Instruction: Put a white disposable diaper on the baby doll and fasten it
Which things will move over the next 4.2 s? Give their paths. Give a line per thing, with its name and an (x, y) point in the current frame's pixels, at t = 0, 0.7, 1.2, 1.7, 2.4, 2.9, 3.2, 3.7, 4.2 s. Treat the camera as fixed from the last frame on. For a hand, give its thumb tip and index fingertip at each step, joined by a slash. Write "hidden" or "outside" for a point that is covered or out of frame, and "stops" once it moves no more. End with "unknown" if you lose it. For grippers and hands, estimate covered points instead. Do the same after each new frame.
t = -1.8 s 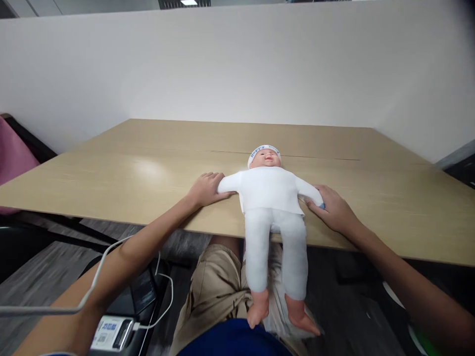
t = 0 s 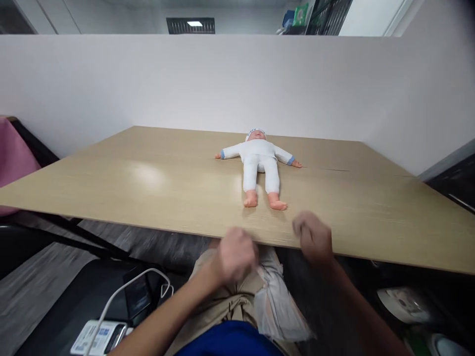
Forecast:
white disposable diaper: (275, 297) (267, 290) (274, 314) (297, 319) (267, 284) (260, 238) (259, 244) (259, 236) (260, 235)
left hand: (248, 250)/(248, 258) (267, 277)/(258, 287) (278, 294)/(275, 295) outside (273, 288)/(271, 293) (235, 209)/(244, 200) (240, 192)/(270, 190) (261, 198)/(273, 197) (271, 195)/(278, 192)
right hand: (300, 223)/(297, 233) (280, 281)/(279, 288) (280, 290)/(275, 290) unknown

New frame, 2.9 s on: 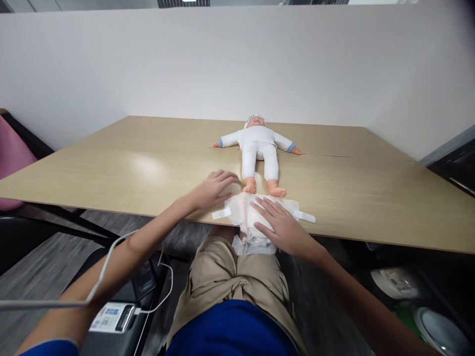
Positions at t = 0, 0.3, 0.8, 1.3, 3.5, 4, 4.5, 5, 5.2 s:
white disposable diaper: (258, 223) (257, 229) (257, 222) (258, 221) (249, 169) stops
left hand: (233, 197)/(242, 188) (238, 180)/(268, 177) (260, 186)/(271, 184) (269, 182)/(277, 179) (267, 123)/(271, 115) (265, 120)/(269, 115) (269, 140)/(271, 127) (246, 163)/(253, 154) (230, 176)/(242, 170)
right hand: (256, 225)/(250, 204) (256, 226)/(250, 202) (257, 225)/(250, 202) (257, 224)/(250, 200) (246, 154)/(248, 140) (247, 156)/(253, 143) unknown

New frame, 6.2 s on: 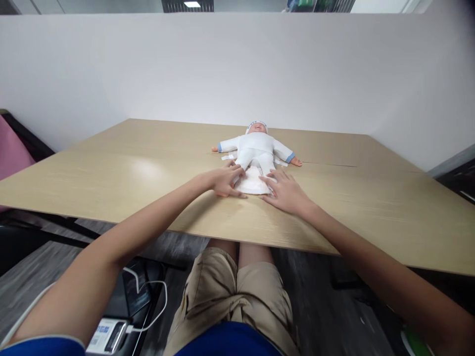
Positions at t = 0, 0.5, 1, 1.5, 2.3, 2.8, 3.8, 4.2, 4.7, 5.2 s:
white disposable diaper: (253, 178) (256, 169) (255, 156) (254, 163) (255, 169) (254, 171) (249, 166) stops
left hand: (244, 199)/(245, 180) (245, 169)/(244, 170) (250, 138)/(246, 144) (245, 144)/(241, 151) (274, 164)/(269, 154) (271, 165)/(268, 148) (228, 165)/(222, 165) (236, 147)/(232, 155) (240, 137)/(241, 148) (249, 167)/(248, 172)
right hand: (262, 197)/(260, 180) (272, 172)/(267, 174) (265, 143)/(264, 148) (269, 150)/(271, 151) (282, 167)/(288, 174) (261, 148)/(266, 154) (244, 149)/(249, 150) (239, 155)/(248, 153) (243, 147)/(250, 153) (253, 146)/(251, 142)

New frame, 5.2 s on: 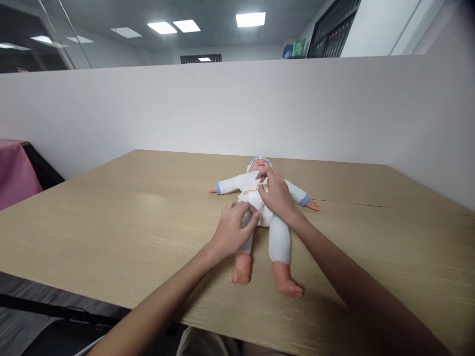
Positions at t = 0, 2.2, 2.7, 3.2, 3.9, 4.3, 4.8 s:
baby doll in white outfit: (260, 198) (260, 198) (260, 198) (260, 198) (262, 194) (262, 198) (325, 318)
white disposable diaper: (258, 206) (265, 209) (264, 208) (263, 210) (263, 208) (263, 208) (352, 355)
left hand: (259, 213)/(257, 219) (264, 221)/(254, 219) (257, 212)/(253, 214) (257, 213)/(252, 214) (239, 191)/(233, 180) (239, 188)/(232, 185) (245, 307)/(230, 278)
right hand: (261, 184)/(259, 180) (273, 223)/(274, 223) (276, 218)/(279, 220) (275, 221)/(277, 219) (287, 197)/(293, 184) (285, 191)/(288, 193) (336, 253)/(320, 230)

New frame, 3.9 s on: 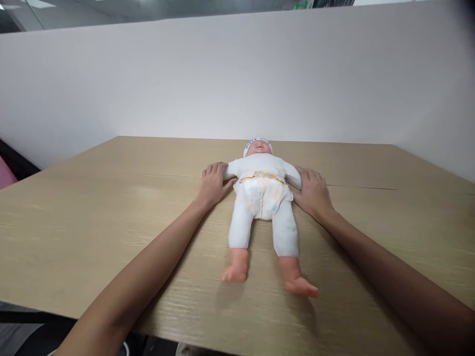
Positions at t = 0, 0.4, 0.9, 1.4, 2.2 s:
baby doll in white outfit: (261, 182) (261, 186) outside hidden hidden
white disposable diaper: (262, 196) (262, 196) outside outside outside
left hand: (235, 179)/(228, 167) (235, 176)/(227, 172) (247, 333)/(227, 293) unknown
right hand: (288, 184)/(296, 169) (287, 178)/(290, 179) (357, 252)/(335, 224) outside outside

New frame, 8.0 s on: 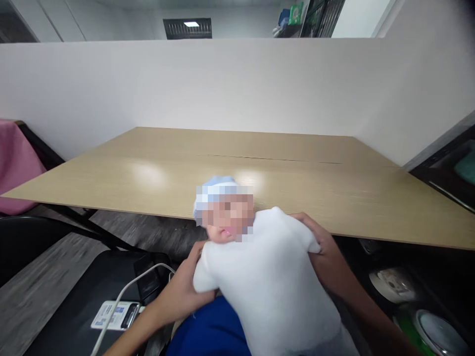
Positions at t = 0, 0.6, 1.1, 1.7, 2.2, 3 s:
baby doll in white outfit: (286, 307) (269, 239) (267, 220) (264, 207) (259, 189) (251, 157)
left hand: (219, 289)/(216, 249) (229, 214)/(230, 204) (230, 205)/(219, 198) (230, 197)/(220, 192) (228, 183)/(220, 178) (223, 154)/(219, 147)
right hand: (289, 244)/(282, 229) (305, 218)/(312, 220) (300, 213)/(304, 207) (296, 205)/(300, 201) (287, 189)/(292, 187) (276, 157)/(279, 156)

